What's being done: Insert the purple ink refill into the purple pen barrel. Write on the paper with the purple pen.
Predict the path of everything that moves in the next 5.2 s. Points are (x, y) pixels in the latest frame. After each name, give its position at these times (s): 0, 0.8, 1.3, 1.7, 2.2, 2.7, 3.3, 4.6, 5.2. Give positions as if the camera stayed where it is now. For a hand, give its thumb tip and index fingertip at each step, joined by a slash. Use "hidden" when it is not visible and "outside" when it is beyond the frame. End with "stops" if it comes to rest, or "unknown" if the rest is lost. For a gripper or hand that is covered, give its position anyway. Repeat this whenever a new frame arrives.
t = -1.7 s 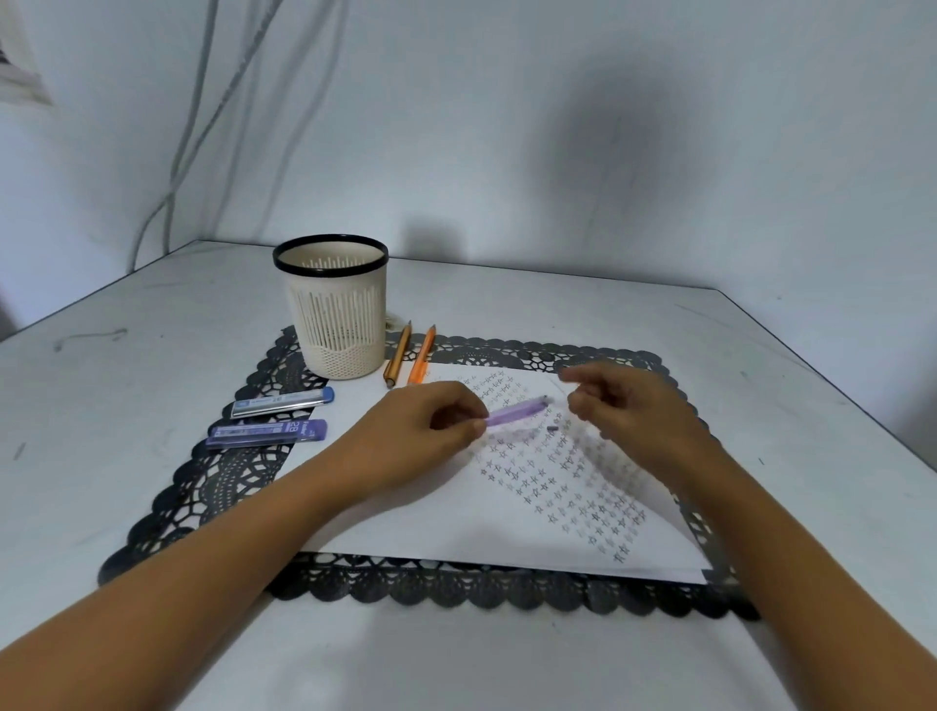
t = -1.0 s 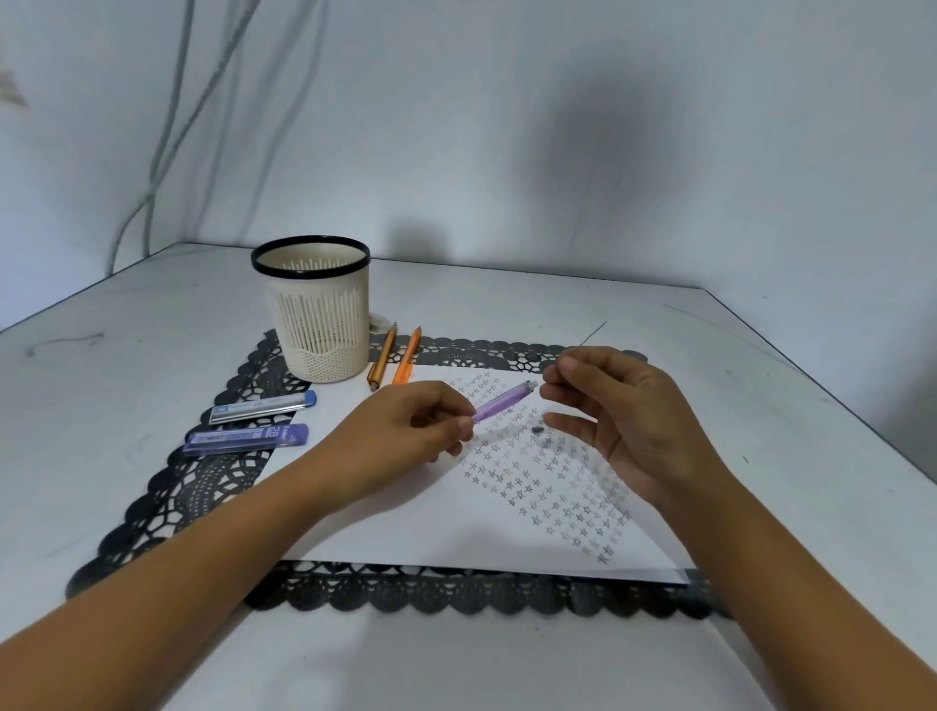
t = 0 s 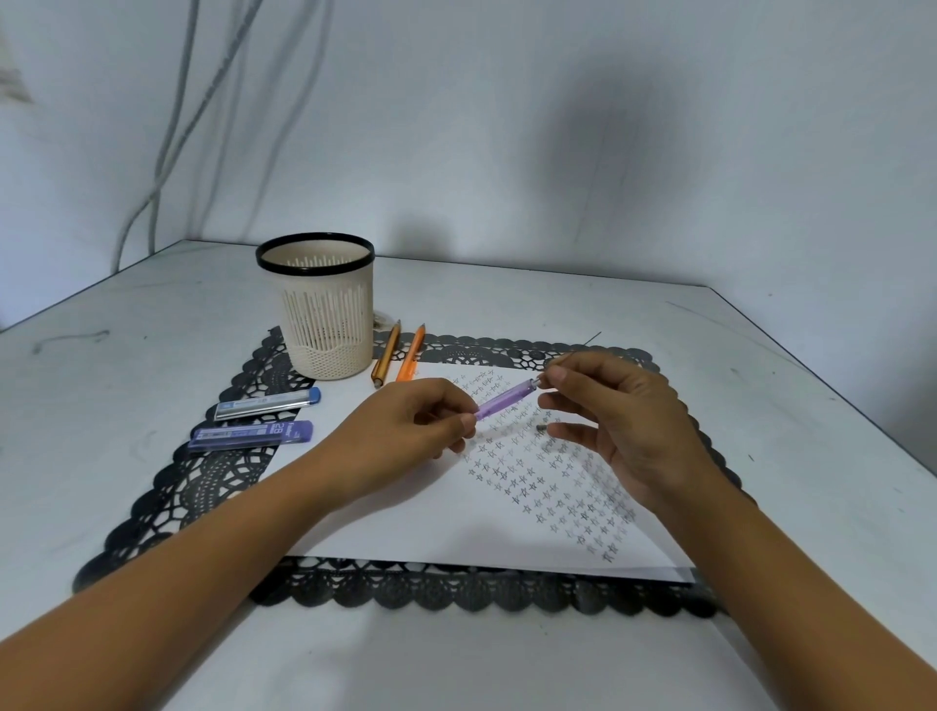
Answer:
purple mechanical pencil: (486, 409) (486, 409) (485, 408) (486, 411) (485, 407) (483, 409) (481, 410) (482, 409) (616, 395)
small pencil end cap: (540, 428) (540, 428) (540, 428) (540, 428) (540, 428) (544, 428) (542, 383) hidden (661, 323)
left hand: (473, 416)/(485, 413) (473, 414)/(486, 411) (472, 414)/(486, 410) (476, 418)/(488, 414) (474, 413)/(485, 410) (474, 414)/(486, 411) (476, 415)/(486, 410) (477, 412)/(486, 410) (500, 439)/(504, 396)
right hand: (553, 378)/(541, 368) (541, 385)/(536, 377) (550, 367)/(536, 369) (538, 375)/(513, 379) (569, 369)/(549, 369) (543, 417)/(537, 417) (543, 385)/(541, 371) (527, 389)/(522, 365) (637, 324)/(618, 324)

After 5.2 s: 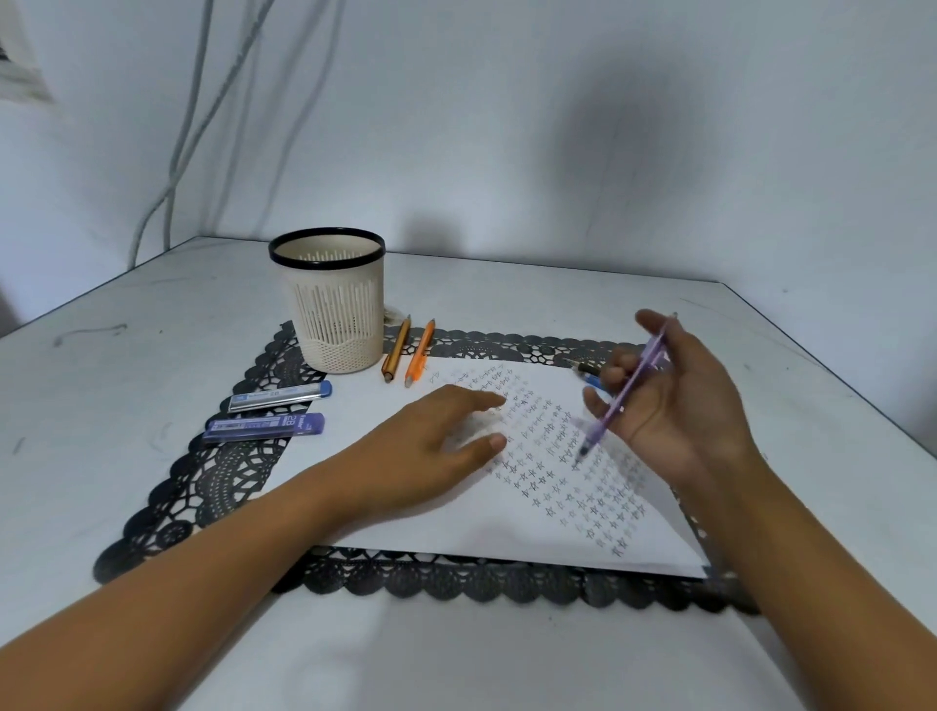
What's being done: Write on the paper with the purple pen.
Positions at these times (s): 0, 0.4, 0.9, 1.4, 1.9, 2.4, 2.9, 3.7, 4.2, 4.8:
purple mechanical pencil: (627, 390) (634, 396) (637, 396) (640, 391) (654, 333) (596, 315) (586, 324) (578, 325) (581, 327) (588, 331)
small pencil end cap: (674, 317) (704, 339) (706, 342) (709, 336) (738, 305) (654, 278) (626, 274) (613, 271) (618, 274) (628, 277)
left hand: (509, 432)/(514, 391) (508, 467)/(520, 423) (508, 470)/(519, 426) (508, 469)/(519, 425) (500, 459)/(511, 423) stops
right hand: (649, 319)/(630, 318) (703, 322)/(677, 366) (701, 326)/(682, 368) (710, 317)/(679, 358) (672, 283)/(630, 289) (552, 325)/(549, 335) (539, 360)/(541, 354) (536, 364)/(540, 362) (537, 365)/(542, 362) (545, 361)/(546, 359)

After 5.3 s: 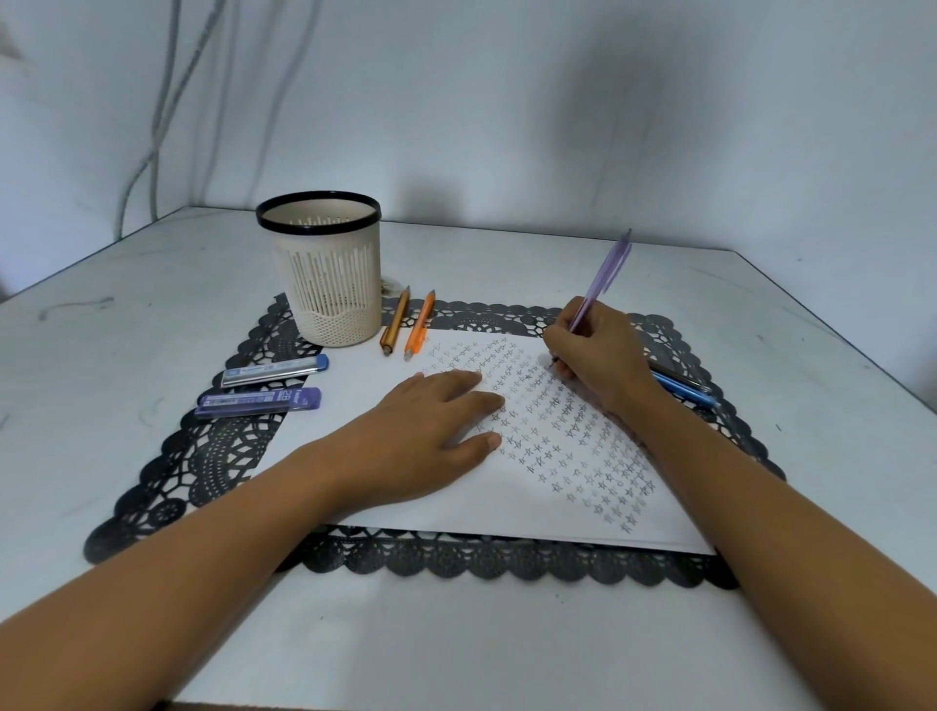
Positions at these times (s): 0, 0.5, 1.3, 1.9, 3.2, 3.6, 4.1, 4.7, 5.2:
purple mechanical pencil: (591, 296) (593, 296) (620, 273) (541, 310) (573, 336) (551, 312) (537, 261) (430, 315) (434, 318)
small pencil end cap: (628, 233) (633, 235) (690, 230) (600, 262) (636, 285) (615, 259) hidden hidden hidden
blue mechanical pencil: (669, 384) (669, 384) (669, 384) (669, 384) (669, 384) (669, 384) (669, 384) (669, 384) (652, 375)
left hand: (502, 433)/(513, 390) (501, 432)/(512, 389) (495, 386)/(501, 361) (477, 355)/(478, 373) (502, 394)/(513, 391) (477, 369)/(486, 372) (520, 452)/(523, 388) (520, 476)/(522, 400) (518, 475)/(523, 400)
right hand: (548, 332)/(552, 334) (549, 330)/(555, 331) (563, 291)/(563, 297) (509, 309)/(502, 321) (629, 274)/(603, 324) (605, 252)/(572, 279) (552, 253)/(549, 250) (423, 349)/(416, 340) (534, 323)/(528, 304)

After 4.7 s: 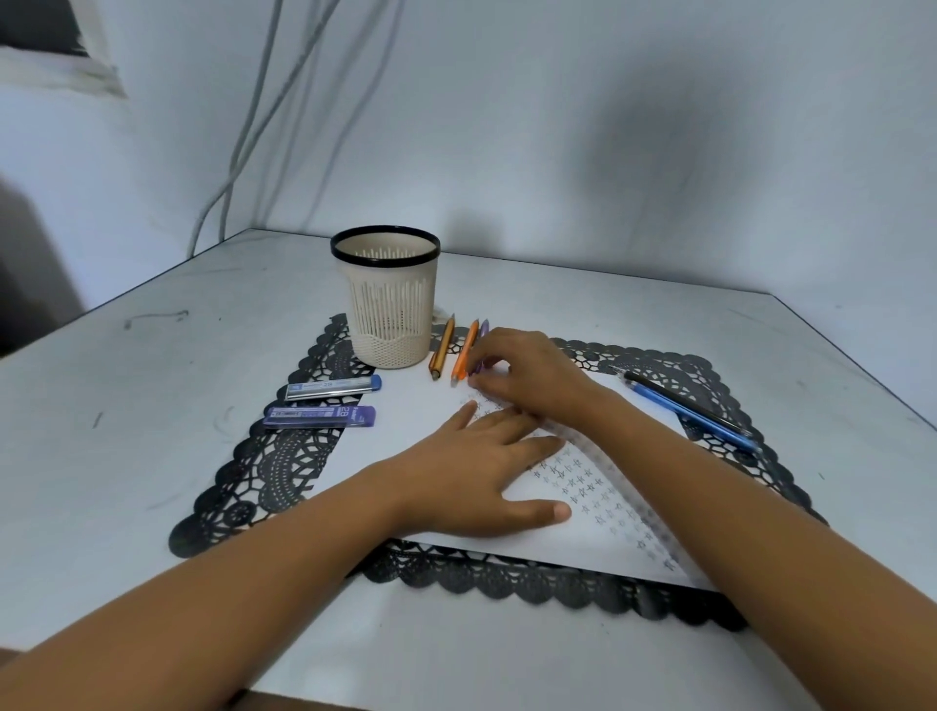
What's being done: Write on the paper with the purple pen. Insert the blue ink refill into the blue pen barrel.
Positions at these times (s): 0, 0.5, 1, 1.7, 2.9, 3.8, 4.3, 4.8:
blue mechanical pencil: (687, 413) (689, 412) (690, 411) (659, 404) (573, 447) stops
clear lead case with blue cap: (332, 387) (332, 387) (332, 387) (332, 387) (347, 383) (515, 406) (552, 416) (529, 410)
left hand: (564, 505)/(565, 431) (562, 504)/(566, 431) (564, 500)/(568, 432) (556, 448)/(564, 399) (371, 375)/(355, 374) (531, 390)/(535, 385) (566, 411)/(565, 416) (552, 408)/(564, 406)
right hand: (470, 376)/(463, 367) (579, 358)/(573, 340) (693, 403)/(692, 403) (652, 393)/(650, 394) (575, 418)/(566, 403) (577, 387)/(554, 379) (593, 390)/(564, 397) (571, 415)/(561, 424)

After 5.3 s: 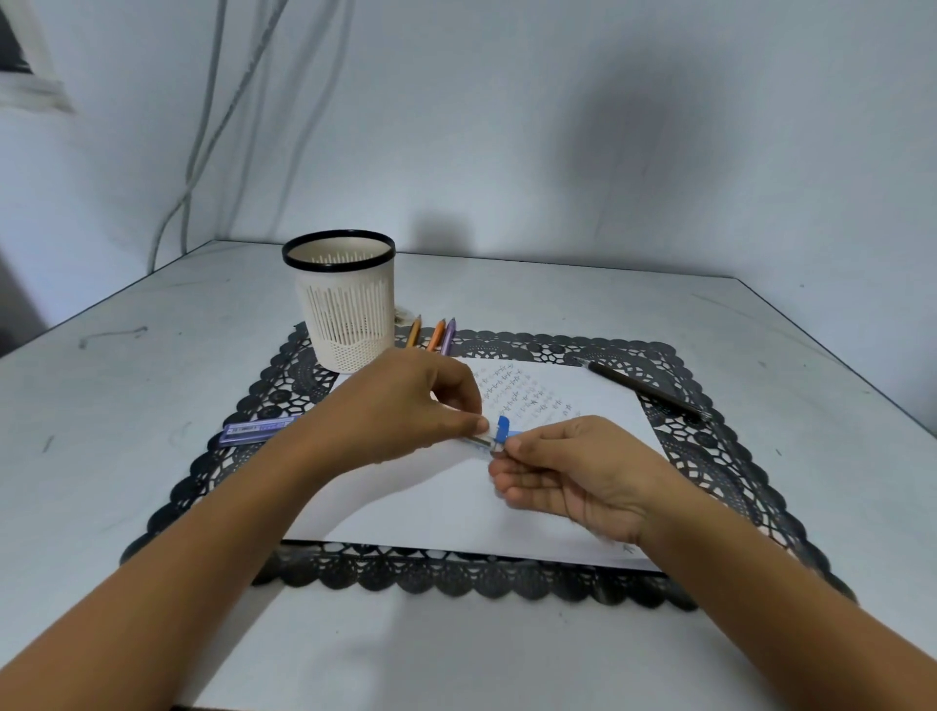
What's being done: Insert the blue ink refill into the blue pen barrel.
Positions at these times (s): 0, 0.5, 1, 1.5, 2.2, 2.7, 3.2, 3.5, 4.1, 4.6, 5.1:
clear lead case with blue cap: (466, 431) (467, 429) (479, 413) (481, 409) (473, 409) (473, 408) (474, 409) (478, 408) (486, 393) (510, 432) (506, 434)
thin pencil lead refill: hidden hidden (527, 413) (531, 404) (558, 385) (544, 416) (549, 420) (534, 420) stops
left hand: (495, 421)/(486, 420) (492, 417)/(486, 414) (493, 411)/(503, 402) (489, 406)/(499, 401) (482, 401)/(492, 398) (484, 404)/(494, 399) (485, 404)/(495, 400) (486, 404)/(496, 401) (490, 396)/(506, 410) (516, 425)/(545, 421) (521, 428)/(543, 444)
right hand: (499, 447)/(489, 460) (499, 448)/(494, 457) (532, 417)/(526, 417) (541, 402)/(536, 408) (604, 367)/(591, 387) (585, 401)/(579, 413) (583, 412)/(576, 409) (580, 373)/(562, 365) (526, 387)/(510, 361) (550, 379)/(498, 373) (555, 396)/(506, 382)

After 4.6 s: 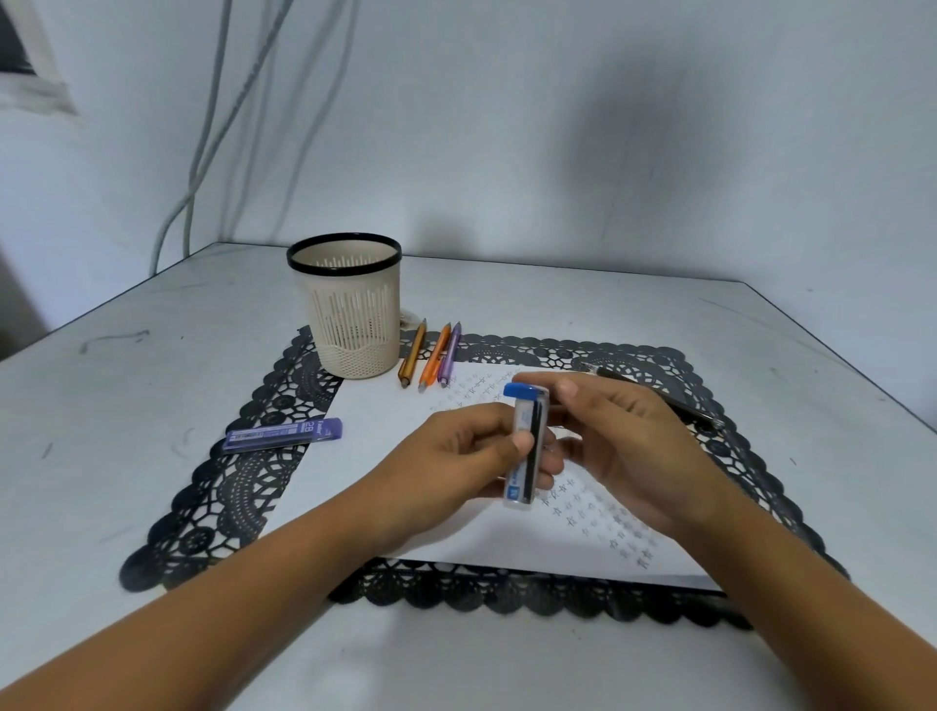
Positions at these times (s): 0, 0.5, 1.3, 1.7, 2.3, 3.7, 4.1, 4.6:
blue mechanical pencil: (536, 447) (536, 447) (536, 447) (536, 447) (536, 447) (524, 395) stops
clear lead case with blue cap: (526, 444) (522, 447) (436, 396) (298, 392) (308, 405) stops
thin pencil lead refill: (550, 432) (550, 432) (550, 432) (550, 432) (552, 435) (646, 314) (653, 321) (648, 325)
left hand: (527, 435)/(557, 430) (533, 438)/(555, 454) (450, 393)/(460, 371) (317, 397)/(330, 389) (348, 392)/(350, 386) (503, 397)/(519, 394) stops
right hand: (565, 389)/(510, 380) (572, 406)/(518, 390) (581, 396)/(570, 385) (583, 400)/(576, 392) (564, 419)/(558, 415) (614, 356)/(602, 351) (614, 349)/(603, 342) (607, 354)/(596, 347)

